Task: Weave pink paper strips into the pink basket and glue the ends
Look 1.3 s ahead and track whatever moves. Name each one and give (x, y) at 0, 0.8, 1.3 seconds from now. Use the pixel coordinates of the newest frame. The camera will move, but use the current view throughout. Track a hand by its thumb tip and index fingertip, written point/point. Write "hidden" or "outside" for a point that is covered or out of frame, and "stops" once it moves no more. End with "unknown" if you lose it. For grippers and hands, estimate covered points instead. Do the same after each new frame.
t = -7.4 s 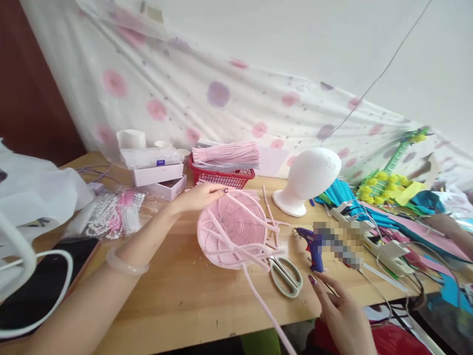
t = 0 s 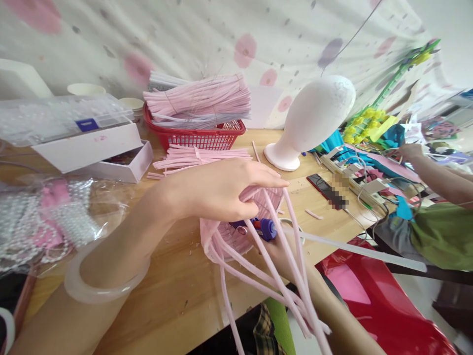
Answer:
right hand: (245, 229)/(253, 241) (246, 233)/(256, 251) (244, 233)/(247, 240)

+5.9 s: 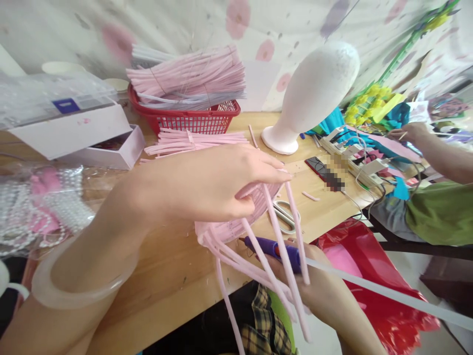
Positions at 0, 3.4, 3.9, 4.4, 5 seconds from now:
pink woven basket: (233, 212) hidden (177, 184) (185, 168) (189, 159)
blue hot glue gun: (279, 252) (314, 189) stops
long pink strip: hidden (344, 239) (328, 240) (244, 202) (256, 204)
right hand: (265, 255)/(266, 265) (328, 205)/(291, 214) (315, 217)/(313, 244) (241, 194)/(224, 179) (233, 196)/(224, 202)

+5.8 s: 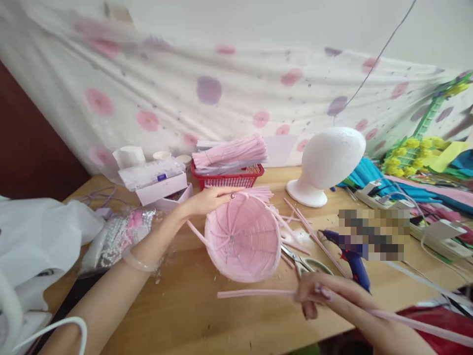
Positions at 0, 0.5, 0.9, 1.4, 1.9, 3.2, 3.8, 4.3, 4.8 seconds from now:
pink woven basket: (242, 237) (246, 238) (233, 230) (231, 234) (232, 236) (229, 234) stops
long pink strip: (333, 298) (304, 280) (286, 282) (271, 289) (267, 290) (268, 289) (260, 235) (257, 237) (260, 280)
left hand: (234, 198)/(244, 192) (233, 206)/(260, 202) (233, 197)/(239, 195) (239, 198)/(237, 200) (238, 199)/(237, 200) (239, 197)/(238, 199) stops
right hand: (311, 287)/(299, 306) (287, 271)/(285, 276) (268, 259)/(267, 259) (260, 266)/(249, 267) (255, 266)/(244, 264) (247, 252)/(245, 255) (240, 247)/(238, 253) (237, 252)/(235, 255) (235, 262)/(231, 260)

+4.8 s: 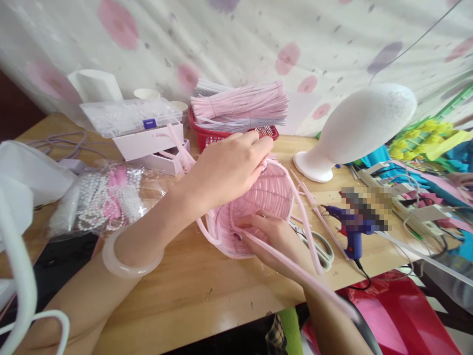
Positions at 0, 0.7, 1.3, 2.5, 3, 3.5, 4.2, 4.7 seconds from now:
pink woven basket: (248, 205) (249, 207) (249, 209) (253, 217) stops
long pink strip: (270, 251) (276, 272) (245, 271) (240, 294) (238, 287) (233, 282) (229, 276) (232, 286)
left hand: (259, 158)/(258, 162) (258, 158)/(258, 162) (258, 159)/(258, 164) (249, 192)/(260, 194) (243, 190)/(243, 197) (230, 189)/(254, 196) (231, 191)/(242, 200) (227, 189)/(240, 192)
right hand: (243, 233)/(237, 230) (253, 254)/(245, 257) (255, 262)/(238, 261) (229, 248)/(217, 253) (230, 265)/(213, 260) (224, 275)/(209, 254) (218, 275)/(204, 257) (238, 287)/(212, 246)

